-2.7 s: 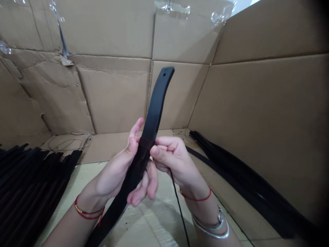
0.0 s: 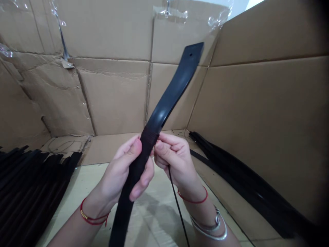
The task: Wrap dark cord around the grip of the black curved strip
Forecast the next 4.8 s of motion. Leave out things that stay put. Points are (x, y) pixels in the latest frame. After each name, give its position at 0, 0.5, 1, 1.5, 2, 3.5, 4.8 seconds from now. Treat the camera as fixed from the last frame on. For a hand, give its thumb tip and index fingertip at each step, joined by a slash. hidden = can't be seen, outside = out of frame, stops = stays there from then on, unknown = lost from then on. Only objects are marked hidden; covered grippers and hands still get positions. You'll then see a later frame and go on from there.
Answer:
black curved strip: (145, 148) (150, 141) (148, 140) (149, 152) (151, 145) (146, 145) (144, 140)
dark cord: (173, 189) (182, 189) (176, 191) (174, 191) (187, 189) (178, 190) (174, 194)
left hand: (140, 137)/(153, 150) (151, 142)/(157, 151) (153, 145)/(149, 137) (147, 143)/(154, 161) (145, 147)/(153, 164) (138, 136)/(151, 147) (142, 136)/(147, 148)
right hand: (153, 141)/(143, 132) (156, 137)/(155, 145) (150, 137)/(146, 140) (155, 144)/(143, 135) (158, 144)/(147, 140) (152, 140)/(146, 147) (147, 140)/(137, 138)

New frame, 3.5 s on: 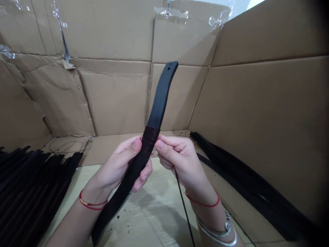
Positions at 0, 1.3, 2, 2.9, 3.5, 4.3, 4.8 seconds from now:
black curved strip: (147, 145) (145, 140) (152, 146) (156, 149) (154, 150) (153, 137) (157, 157)
dark cord: (180, 191) (177, 195) (190, 193) (192, 197) (185, 195) (174, 193) (188, 205)
left hand: (139, 136)/(152, 148) (143, 137)/(149, 149) (149, 143)/(156, 155) (147, 143)/(161, 160) (149, 143)/(163, 170) (159, 148)/(158, 149) (145, 144)/(161, 201)
right hand: (154, 141)/(148, 148) (149, 140)/(138, 138) (154, 146)/(148, 150) (160, 148)/(151, 140) (154, 152)/(146, 140) (151, 139)/(146, 143) (157, 157)/(147, 148)

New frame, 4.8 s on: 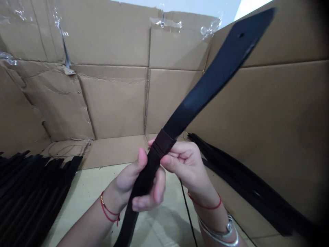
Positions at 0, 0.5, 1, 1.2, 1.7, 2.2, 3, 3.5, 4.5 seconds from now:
black curved strip: (155, 156) (152, 145) (149, 148) (150, 147) (148, 148) (146, 143) (143, 143) (144, 144) (141, 140)
dark cord: (184, 197) (180, 192) (179, 196) (175, 192) (177, 189) (183, 198) (180, 196) (176, 199) (183, 199)
left hand: (144, 144)/(160, 197) (143, 142)/(145, 171) (145, 146)/(144, 170) (147, 144)/(146, 171) (142, 141)/(143, 174) (143, 137)/(146, 163) (140, 136)/(141, 163) (141, 137)/(142, 165) (139, 135)/(142, 158)
right hand: (156, 156)/(147, 148) (153, 144)/(156, 160) (150, 143)/(152, 164) (152, 140)/(155, 159) (155, 141)/(147, 146) (156, 145)/(152, 148) (150, 141)/(151, 144) (148, 147)/(150, 153) (147, 148)/(149, 154)

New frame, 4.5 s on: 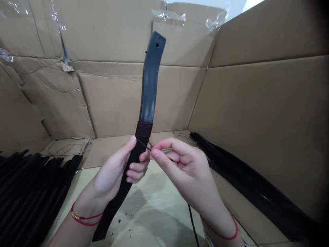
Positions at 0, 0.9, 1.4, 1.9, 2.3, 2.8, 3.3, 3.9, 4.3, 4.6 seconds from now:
black curved strip: (142, 141) (142, 138) (141, 139) (140, 141) (144, 144) (142, 146) (145, 150) (142, 143) (142, 150) (139, 155)
dark cord: (190, 210) (185, 187) (181, 170) (194, 171) (184, 199) (184, 209) (178, 196) (183, 210) (172, 199) (171, 189)
left hand: (140, 136)/(143, 160) (147, 145)/(145, 149) (153, 145)/(147, 140) (151, 144)/(145, 155) (153, 147)/(149, 159) (137, 138)/(153, 152) (154, 151)/(147, 149) (145, 142)/(136, 151) (137, 138)/(143, 149) (135, 141)/(149, 154)
right hand: (149, 150)/(151, 156) (168, 135)/(171, 149) (180, 139)/(175, 145) (185, 127)/(188, 141) (166, 139)/(170, 139) (153, 143)/(151, 147) (145, 145)/(148, 145) (149, 148)/(151, 163) (156, 145)/(156, 157) (155, 148)/(163, 165)

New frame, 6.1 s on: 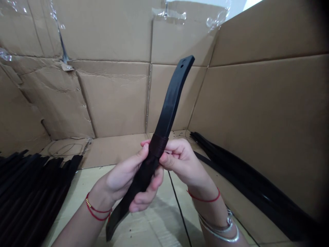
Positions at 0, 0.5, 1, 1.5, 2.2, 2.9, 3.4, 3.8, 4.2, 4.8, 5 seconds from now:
black curved strip: (153, 156) (151, 141) (150, 142) (148, 148) (148, 150) (143, 143) (150, 148) (146, 143) (150, 156) (147, 139) (148, 140)
dark cord: (174, 190) (176, 191) (172, 190) (178, 193) (170, 186) (174, 188) (178, 195) (176, 191) (171, 191) (171, 188) (170, 186)
left hand: (147, 144)/(158, 188) (150, 149)/(154, 145) (148, 140)/(149, 148) (144, 142)/(147, 172) (143, 140)/(149, 178) (139, 134)/(146, 154) (145, 137)/(157, 157) (148, 140)/(150, 153) (140, 138)/(160, 170) (145, 144)/(147, 149) (144, 138)/(147, 147)
right hand: (156, 156)/(142, 146) (153, 141)/(146, 137) (154, 141)/(150, 137) (150, 146)/(149, 164) (154, 146)/(142, 147) (152, 142)/(146, 143) (150, 140)/(147, 145) (153, 141)/(151, 151) (154, 151)/(141, 144) (152, 140)/(145, 137) (155, 140)/(147, 133)

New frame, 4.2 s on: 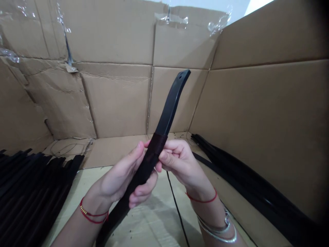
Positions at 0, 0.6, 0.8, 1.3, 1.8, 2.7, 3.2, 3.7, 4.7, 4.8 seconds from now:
black curved strip: (152, 156) (149, 140) (150, 141) (155, 141) (155, 144) (156, 145) (150, 143) (156, 147) (153, 145) (154, 143)
dark cord: (172, 191) (172, 188) (171, 186) (180, 191) (177, 190) (177, 194) (171, 188) (179, 192) (175, 191) (175, 191)
left hand: (142, 139)/(161, 171) (147, 145)/(149, 149) (146, 139)/(149, 148) (159, 147)/(158, 157) (150, 143)/(160, 163) (162, 154)/(155, 140) (147, 140)/(152, 151) (149, 142)/(161, 157) (151, 138)/(153, 150) (152, 138)/(152, 151)
right hand: (156, 152)/(143, 145) (154, 141)/(147, 138) (156, 141)/(149, 134) (156, 141)/(152, 137) (164, 139)/(160, 137) (158, 142)/(152, 141) (155, 142)/(151, 152) (154, 146)/(147, 142) (152, 148)/(147, 138) (151, 150)/(147, 139)

